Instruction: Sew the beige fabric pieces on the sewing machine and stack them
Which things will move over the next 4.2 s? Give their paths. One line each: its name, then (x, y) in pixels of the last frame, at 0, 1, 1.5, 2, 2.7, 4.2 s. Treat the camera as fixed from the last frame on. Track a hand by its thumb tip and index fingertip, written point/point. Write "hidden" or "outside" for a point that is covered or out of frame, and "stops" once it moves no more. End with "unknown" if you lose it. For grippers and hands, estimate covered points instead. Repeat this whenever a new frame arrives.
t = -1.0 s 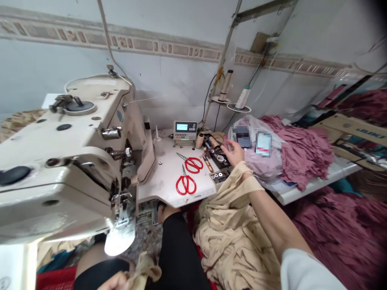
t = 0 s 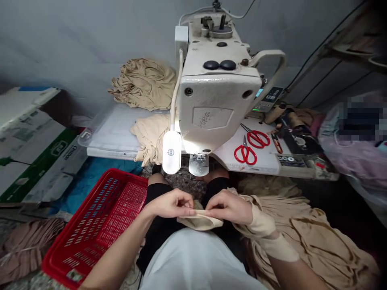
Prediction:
beige fabric piece: (200, 220) (204, 190) (205, 182) (207, 179) (191, 196) (196, 204)
left hand: (198, 213)/(192, 214) (188, 174)/(189, 179) unknown
right hand: (206, 216)/(208, 219) (218, 176)/(217, 182) (224, 163)/(223, 166) (224, 167)/(224, 173) (190, 197)/(193, 207) (199, 204)/(203, 208)

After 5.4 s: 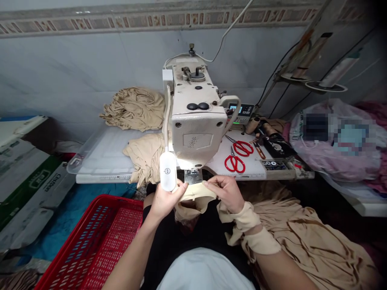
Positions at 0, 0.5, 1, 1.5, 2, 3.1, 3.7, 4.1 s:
beige fabric piece: (193, 200) (197, 191) (187, 188) (184, 192) (207, 235) (198, 199) (201, 188) (188, 189)
left hand: (185, 184)/(183, 188) (189, 171)/(183, 176) (173, 180)/(170, 178) (179, 191)/(178, 193) (203, 230)/(199, 223) (189, 187)/(184, 192) unknown
right hand: (204, 182)/(206, 188) (210, 171)/(210, 176) (211, 183)/(208, 182) (191, 206)/(188, 200) (201, 233)/(208, 234) (208, 181)/(208, 187) (212, 170)/(212, 175) (210, 180)/(208, 177)

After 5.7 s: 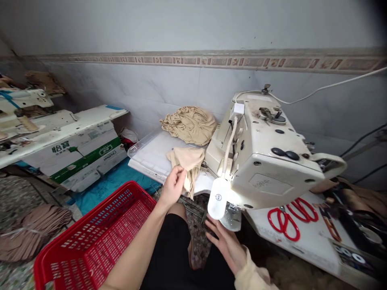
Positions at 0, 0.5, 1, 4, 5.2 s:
beige fabric piece: (189, 163) (202, 240) (214, 248) hidden (224, 257)
left hand: (186, 174)/(187, 177) (196, 209)/(196, 200) (215, 221)/(215, 219) unknown

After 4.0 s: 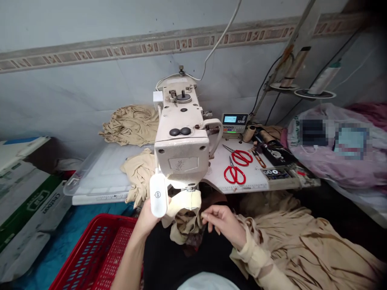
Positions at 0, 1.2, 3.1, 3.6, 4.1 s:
beige fabric piece: hidden (195, 237) (186, 209) (202, 237) (191, 235)
right hand: (203, 213)/(203, 219) (200, 222)/(203, 229) (188, 244)/(189, 248) unknown

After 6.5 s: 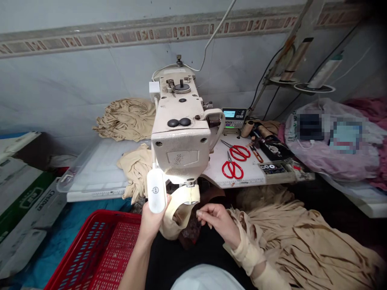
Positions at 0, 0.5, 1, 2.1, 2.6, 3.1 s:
beige fabric piece: (180, 208) (193, 227) (195, 235) (192, 209) (195, 201) (184, 205)
left hand: (170, 198)/(169, 197) (185, 228)/(182, 235) (194, 226)/(191, 234) (182, 193)/(177, 197) (185, 184)/(173, 193) (168, 201)/(166, 202)
right hand: (197, 211)/(198, 218) (193, 226)/(197, 243) (198, 231)/(202, 237) (200, 192)/(204, 198) (204, 183)/(206, 188) (210, 194)/(209, 194)

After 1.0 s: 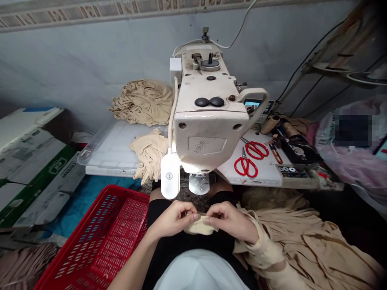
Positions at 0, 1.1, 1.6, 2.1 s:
beige fabric piece: (200, 224) (201, 199) (204, 192) (192, 193)
left hand: (200, 216)/(197, 222) (192, 182)/(186, 185) (196, 174)/(183, 181) (176, 187)/(174, 188)
right hand: (204, 220)/(207, 227) (211, 184)/(214, 191) (216, 175)/(218, 181) (220, 188)/(218, 187)

